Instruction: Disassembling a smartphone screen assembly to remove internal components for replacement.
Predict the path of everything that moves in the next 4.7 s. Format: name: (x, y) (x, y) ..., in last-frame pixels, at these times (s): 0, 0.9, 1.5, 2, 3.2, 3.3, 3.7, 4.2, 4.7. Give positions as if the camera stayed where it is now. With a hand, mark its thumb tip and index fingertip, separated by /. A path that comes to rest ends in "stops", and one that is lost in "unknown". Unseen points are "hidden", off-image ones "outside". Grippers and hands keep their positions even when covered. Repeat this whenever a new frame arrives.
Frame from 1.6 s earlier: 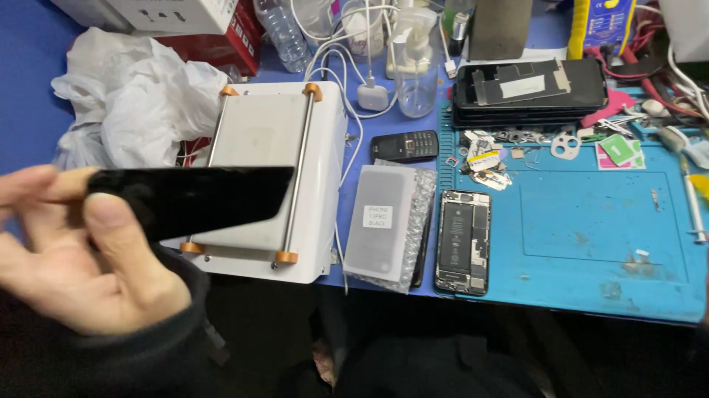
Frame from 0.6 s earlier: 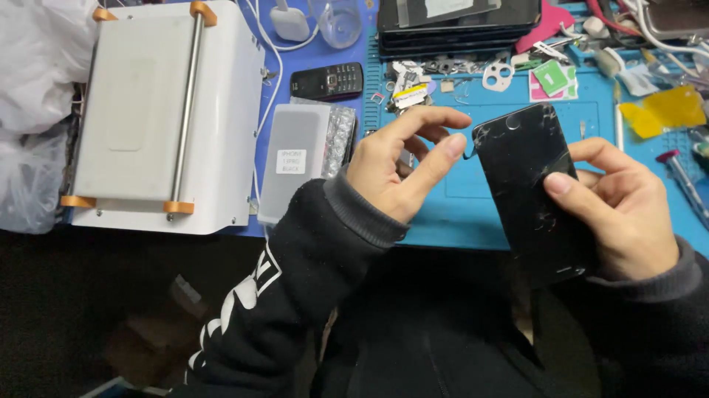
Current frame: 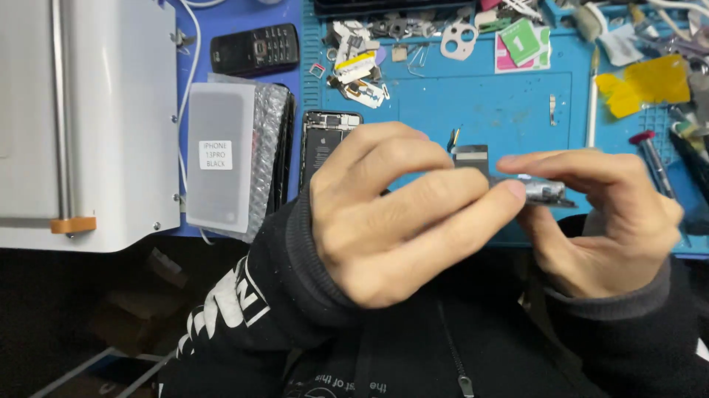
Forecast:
cracked black phone screen assembly: (515, 190) (445, 211) (453, 214) (457, 214) (500, 162) (510, 162) (526, 176) (505, 199) (497, 207)
left hand: (463, 220)/(513, 183) (434, 249)/(429, 230) (407, 260)/(431, 247) (433, 261)/(446, 247) (480, 249)/(501, 241) (492, 242)/(507, 239) (551, 300)/(583, 242) (482, 187)/(479, 149) (493, 165)/(496, 146)
right hand: (515, 190)/(551, 161) (479, 242)/(512, 223) (488, 254)/(528, 239) (506, 266)/(542, 246) (572, 247)/(562, 199) (574, 226)/(537, 199) (630, 211)/(618, 231) (593, 152)/(566, 139) (551, 158)/(540, 140)

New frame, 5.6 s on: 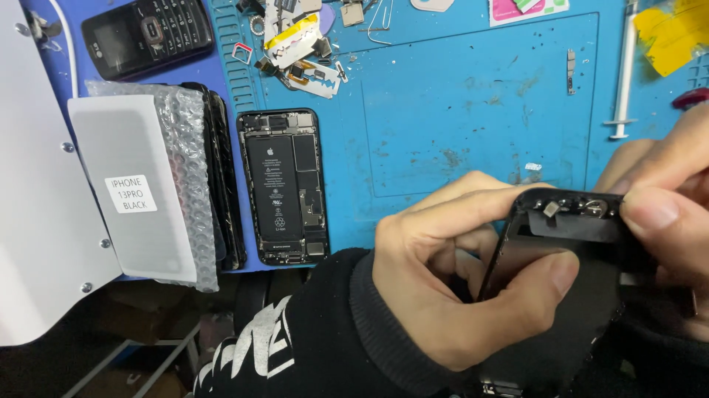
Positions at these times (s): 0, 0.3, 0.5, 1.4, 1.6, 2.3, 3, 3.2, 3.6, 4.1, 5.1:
cracked black phone screen assembly: (554, 296) (551, 304) (549, 301) (508, 318) (513, 321) (514, 338) (512, 343) (516, 347) (513, 344) (525, 333) (520, 336)
left hand: (562, 273)/(565, 221) (558, 285)/(564, 227) (555, 283)/(559, 224) (515, 283)/(508, 222) (520, 289)/(509, 222) (519, 303)/(514, 239) (517, 311)/(510, 239) (519, 319)/(515, 245) (523, 324)/(525, 254) (522, 321)/(524, 285) (518, 315)/(525, 257)
right hand: (636, 188)/(628, 197) (639, 206)/(634, 217) (636, 202)/(630, 211) (560, 230)/(534, 223) (566, 232)/(539, 227) (573, 248)/(540, 241) (570, 246)/(540, 251) (578, 252)/(538, 254) (578, 246)/(547, 244) (589, 242)/(581, 250) (594, 238)/(586, 254)

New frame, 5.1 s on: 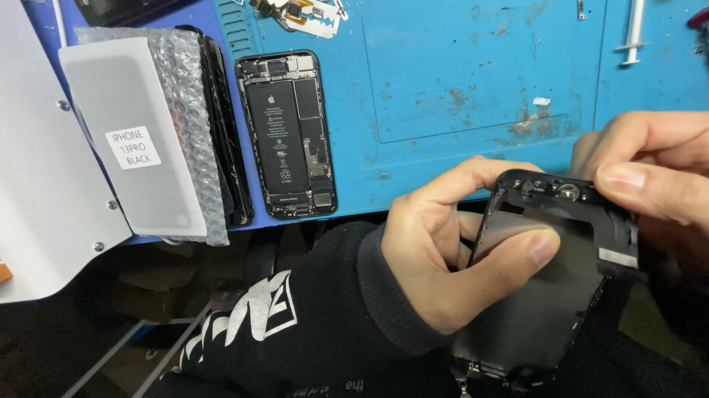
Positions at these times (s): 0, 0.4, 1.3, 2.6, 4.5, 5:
left hand: (539, 245)/(542, 191) (539, 247)/(547, 192) (548, 258)/(560, 192) (539, 253)/(554, 178) (557, 248)/(562, 193) (546, 239)/(544, 190)
right hand: (609, 177)/(600, 196) (610, 186)/(601, 197) (634, 175)/(626, 180) (611, 227)/(599, 190) (648, 192)/(635, 166) (616, 188)/(601, 184)

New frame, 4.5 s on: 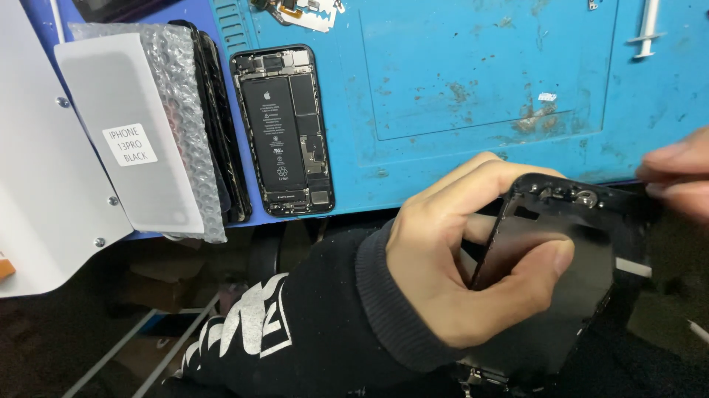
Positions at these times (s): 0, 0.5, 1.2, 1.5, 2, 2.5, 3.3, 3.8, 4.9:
cracked black phone screen assembly: (548, 285) (536, 278) (533, 278) (529, 278) (531, 278) (537, 282) (534, 286) (536, 281) (540, 291)
left hand: (562, 254)/(568, 195) (550, 245)/(549, 191) (542, 238)/(542, 192) (536, 235)/(539, 184) (539, 237)/(540, 192) (543, 242)/(547, 197) (550, 254)/(558, 200) (549, 247)/(557, 196) (549, 261)/(559, 198)
right hand: (665, 189)/(652, 161) (630, 186)/(613, 182) (638, 201)/(610, 198) (636, 204)/(610, 197) (632, 212)/(610, 200) (649, 197)/(632, 192) (613, 206)/(605, 203) (607, 203)/(608, 199) (631, 206)/(612, 215)

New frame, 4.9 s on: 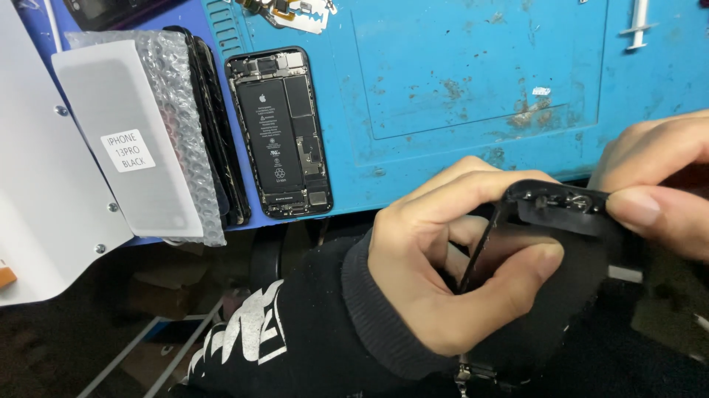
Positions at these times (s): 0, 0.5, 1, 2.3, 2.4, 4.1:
cracked black phone screen assembly: (537, 287) (503, 265) (499, 249) (535, 230) (533, 229) (536, 215)
left hand: (545, 258)/(554, 196) (497, 222)/(507, 175) (492, 200)/(494, 153) (538, 177)/(540, 124) (539, 177)/(541, 125) (537, 170)/(543, 106)

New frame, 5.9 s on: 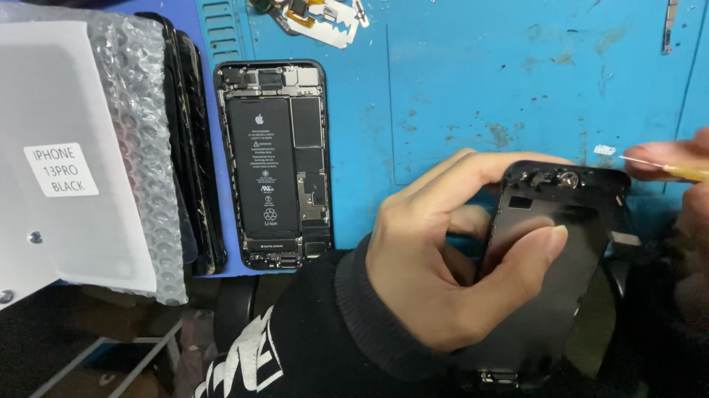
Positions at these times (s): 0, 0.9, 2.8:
cracked black phone screen assembly: (541, 276) (524, 264) (512, 266)
thin white syringe with needle: (696, 175) (659, 200) (625, 200)
left hand: (552, 236)/(555, 172) (532, 234)/(529, 181) (521, 236)/(533, 181)
right hand: (686, 185)/(661, 148) (642, 210)/(632, 209) (628, 227)/(634, 196)

